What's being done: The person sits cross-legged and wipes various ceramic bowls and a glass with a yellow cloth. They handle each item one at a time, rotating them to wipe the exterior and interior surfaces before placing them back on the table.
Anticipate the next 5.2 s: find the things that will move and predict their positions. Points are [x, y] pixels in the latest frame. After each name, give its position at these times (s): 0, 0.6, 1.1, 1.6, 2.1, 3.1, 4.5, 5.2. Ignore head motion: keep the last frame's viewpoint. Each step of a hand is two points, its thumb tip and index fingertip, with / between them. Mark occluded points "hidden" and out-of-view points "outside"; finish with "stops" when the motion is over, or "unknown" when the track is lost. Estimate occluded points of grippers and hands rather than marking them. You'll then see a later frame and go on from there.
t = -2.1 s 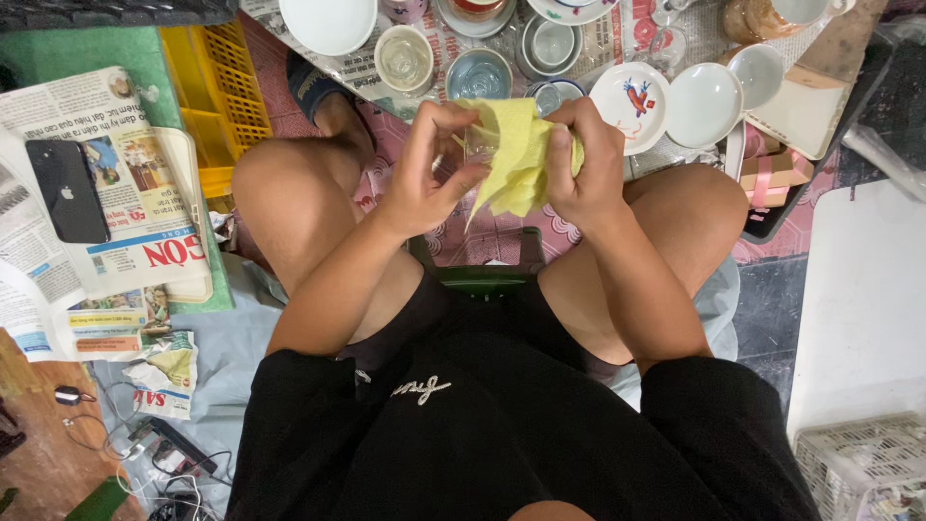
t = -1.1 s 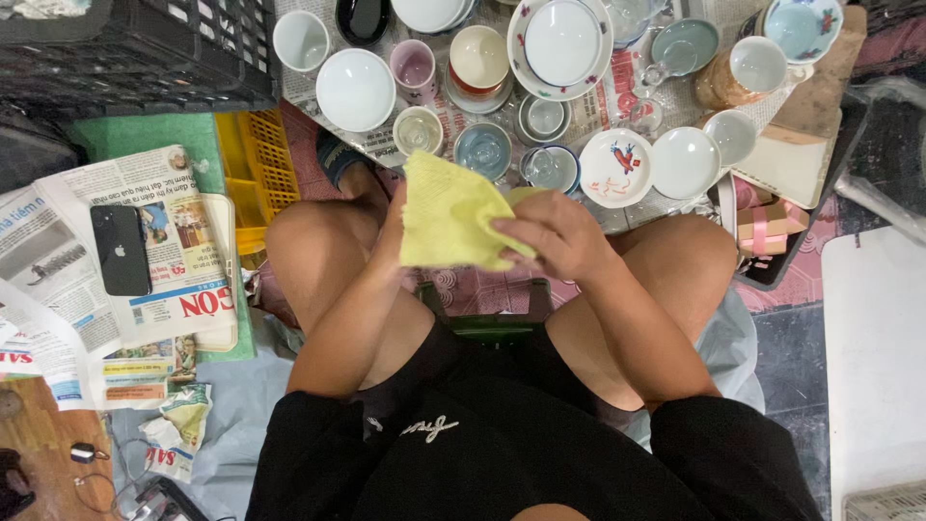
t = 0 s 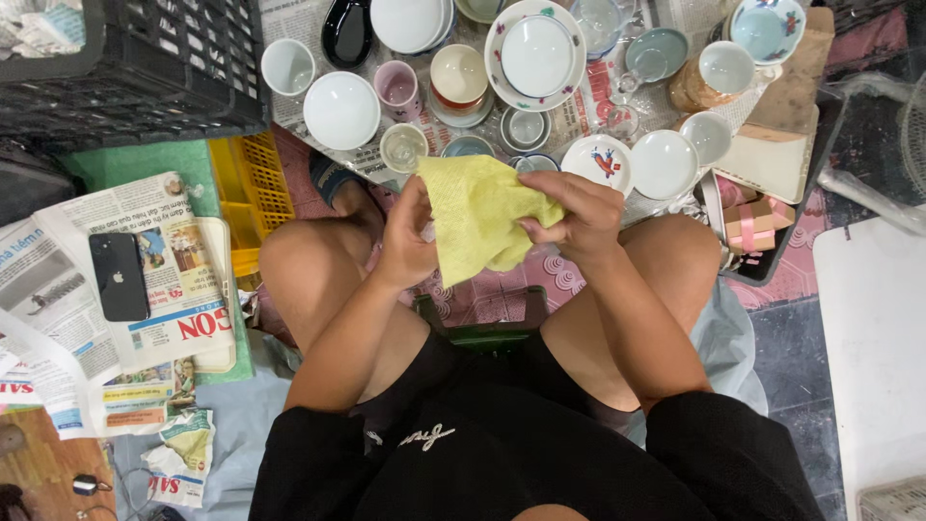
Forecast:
yellow cloth: [477, 216] [493, 227] [468, 229] [470, 223] [503, 254] [485, 253] [456, 193] [454, 182]
clear drinking glass: [431, 229] [434, 237] [451, 232] [468, 227] [485, 221] [473, 231] outside hidden
left hand: [470, 238]/[453, 182] [471, 235]/[449, 217] [463, 231]/[445, 197] [481, 242]/[475, 199] [495, 245]/[461, 210] [466, 239]/[462, 205] outside outside
right hand: [513, 215]/[527, 176] [541, 185]/[527, 188] [489, 237]/[479, 201] [502, 224]/[508, 211] [525, 177]/[518, 191] [516, 194]/[509, 190] [512, 175]/[495, 183] [520, 156]/[502, 174]

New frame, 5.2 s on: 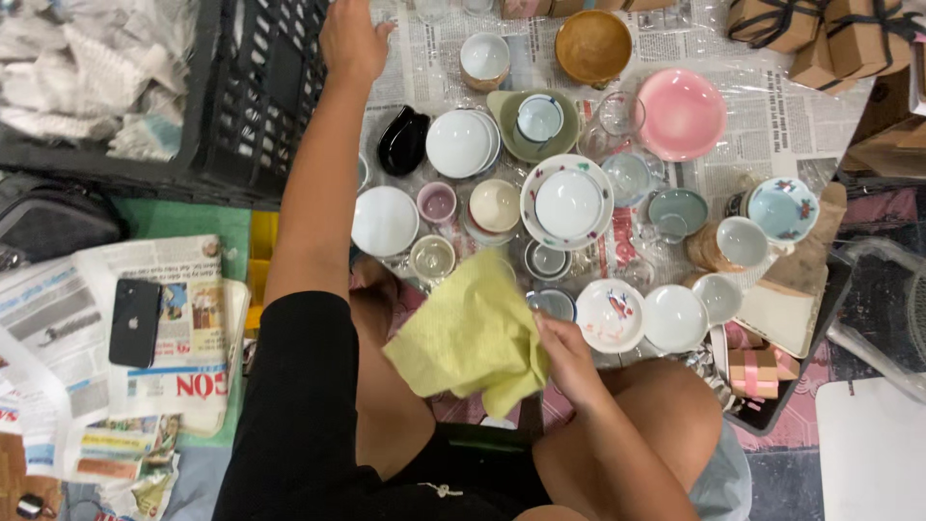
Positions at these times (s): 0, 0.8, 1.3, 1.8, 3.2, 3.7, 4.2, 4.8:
yellow cloth: [472, 337] [485, 335] [488, 341] [469, 356] [449, 340] [454, 362] [456, 357] [463, 358]
small orange patterned bowl with white inside: [485, 61] [485, 61] [491, 68] [446, 76] hidden hidden hidden hidden
right hand: [540, 325]/[520, 334] [538, 322]/[518, 339] [537, 317]/[515, 332] [527, 330]/[511, 338] [449, 385]/[460, 368] [469, 365]/[475, 347] [469, 365]/[474, 353] [470, 368]/[467, 354]

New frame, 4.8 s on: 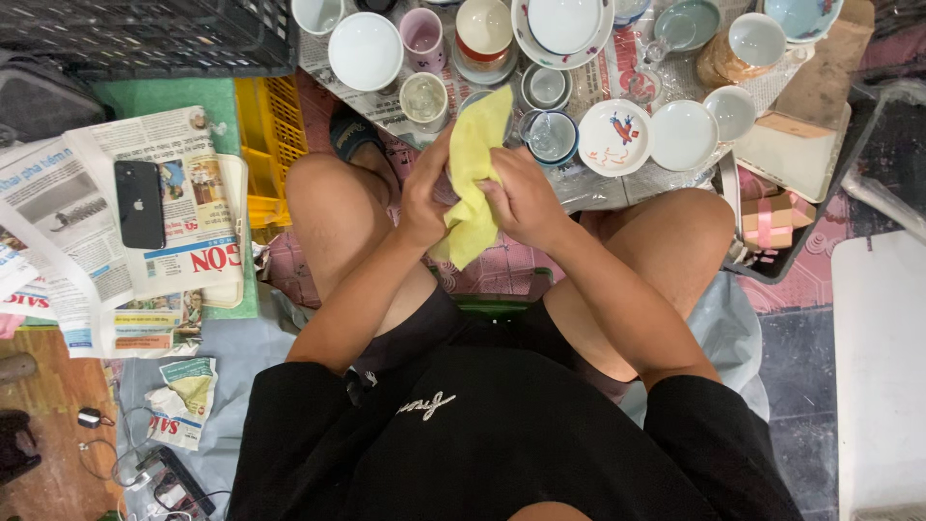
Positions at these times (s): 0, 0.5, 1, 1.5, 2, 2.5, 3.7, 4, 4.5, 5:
yellow cloth: [473, 174] [492, 185] [480, 185] [478, 175] [477, 186] [482, 177] [454, 158] [444, 196] [468, 191] [499, 160]
small orange patterned bowl with white inside: hidden [483, 140] [460, 154] [457, 150] [453, 147] [466, 154] hidden hidden hidden hidden
left hand: [485, 189]/[452, 125] [440, 154]/[482, 145] [444, 157]/[486, 155] [467, 166]/[478, 129] [488, 192]/[447, 107] [496, 194]/[453, 127] [480, 175]/[502, 167] [482, 175]/[497, 154] [473, 205]/[483, 157] [516, 193]/[503, 139]
right hand: [481, 183]/[478, 170] [512, 175]/[508, 157] [502, 191]/[502, 177] [495, 181]/[499, 171] [487, 185]/[492, 173] [494, 193]/[499, 182] [467, 220]/[476, 118] [460, 242]/[451, 147] [477, 213]/[472, 143] [543, 158]/[523, 82]

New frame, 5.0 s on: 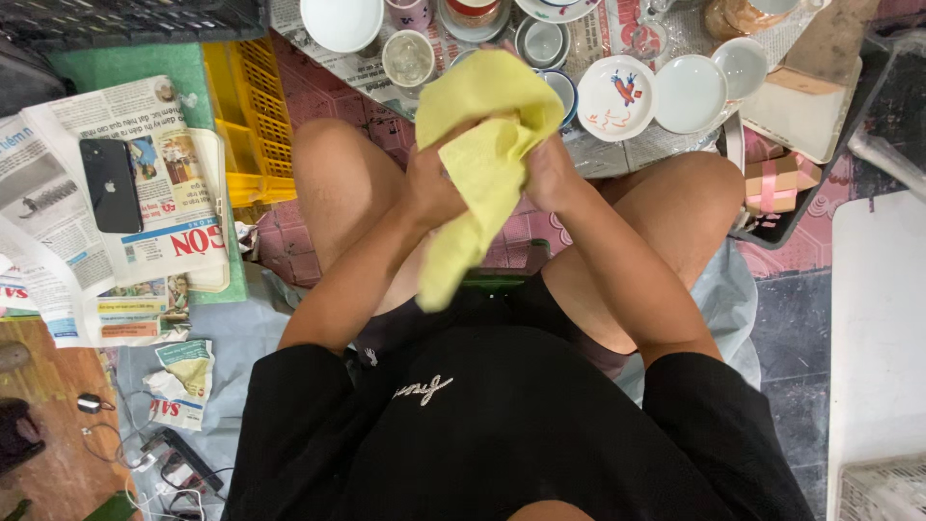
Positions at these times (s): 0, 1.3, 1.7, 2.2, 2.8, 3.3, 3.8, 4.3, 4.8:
yellow cloth: [485, 145] [456, 121] [468, 120] [454, 123] [441, 142] [477, 133] [440, 148] [440, 148] [436, 140]
small orange patterned bowl with white inside: hidden hidden [467, 83] [425, 109] [453, 112] [461, 132] [443, 124] [450, 116] [450, 108]
left hand: [505, 178]/[489, 120] [457, 138]/[461, 109] [475, 153]/[461, 80] [400, 116]/[461, 101] [464, 153]/[463, 101] [476, 175]/[458, 89] [428, 133]/[450, 114] [454, 148]/[455, 99] [470, 165]/[448, 79]
right hand: [532, 143]/[510, 57] [470, 175]/[475, 142] [502, 156]/[485, 123] [492, 193]/[472, 132] [477, 182]/[490, 160] [480, 184]/[482, 165] [473, 184]/[484, 170] [474, 182]/[482, 163] [476, 178]/[486, 159]

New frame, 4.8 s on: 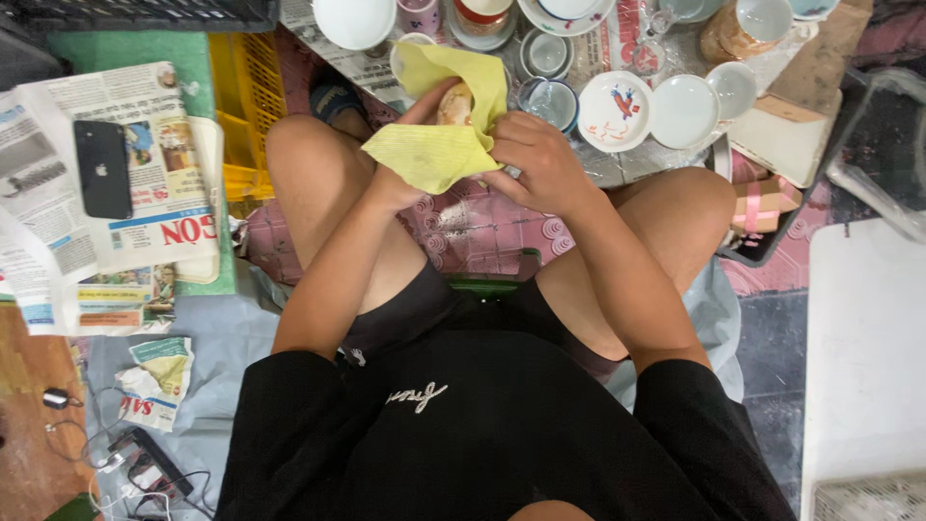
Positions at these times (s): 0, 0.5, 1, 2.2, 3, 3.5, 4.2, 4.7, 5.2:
yellow cloth: [441, 137] [465, 105] [480, 130] [430, 124] [463, 111] [470, 106] [479, 114] [476, 143] [461, 152]
small orange patterned bowl with white inside: [456, 107] [431, 117] [445, 130] hidden hidden hidden hidden hidden hidden
left hand: [473, 164]/[454, 79] [413, 130]/[450, 93] [428, 141]/[459, 94] [453, 142]/[469, 116] [464, 166]/[468, 129] [466, 173]/[465, 103] [464, 120]/[449, 72] [446, 119]/[457, 89] [439, 130]/[442, 102]
right hand: [479, 177]/[489, 159] [477, 164]/[474, 134] [481, 185]/[484, 137] [501, 184]/[488, 191] [468, 186]/[482, 162] [484, 185]/[495, 168] [488, 167]/[481, 152] [490, 158]/[498, 108] [489, 153]/[484, 117]

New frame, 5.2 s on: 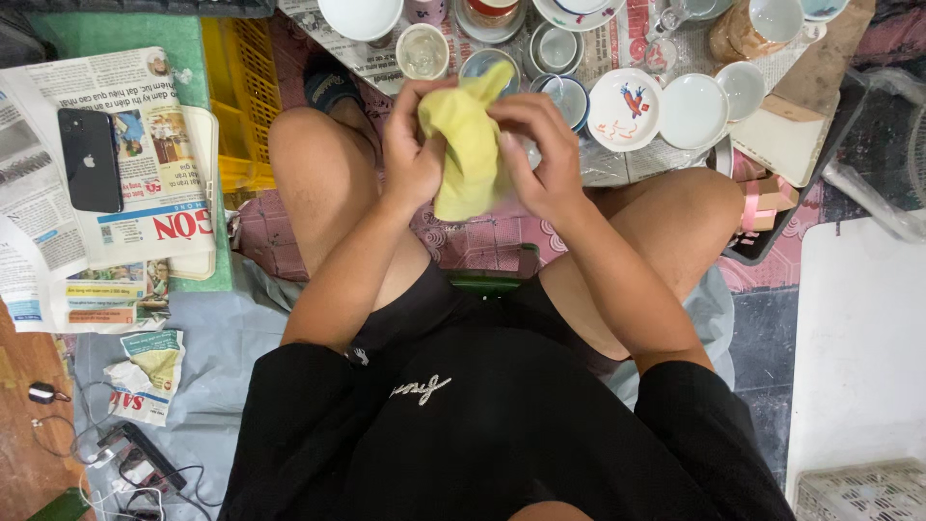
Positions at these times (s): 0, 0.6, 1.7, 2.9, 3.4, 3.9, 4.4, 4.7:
yellow cloth: [467, 142] [488, 111] [471, 128] [490, 133] [495, 94] [490, 88] [469, 127] [467, 146]
small orange patterned bowl with white inside: hidden [488, 152] [489, 152] [463, 150] [477, 141] [486, 134] [464, 162] [451, 168]
left hand: [444, 118]/[449, 88] [498, 142]/[458, 108] [496, 142]/[480, 106] [495, 152]/[494, 121] [497, 139]/[476, 92] [493, 131]/[475, 74] [496, 160]/[485, 123] [490, 166]/[491, 135]
right hand: [498, 144]/[495, 107] [507, 130]/[516, 81] [489, 137]/[502, 95] [481, 154]/[511, 132] [493, 128]/[512, 94] [490, 132]/[503, 89] [491, 149]/[482, 136] [487, 168]/[473, 158]

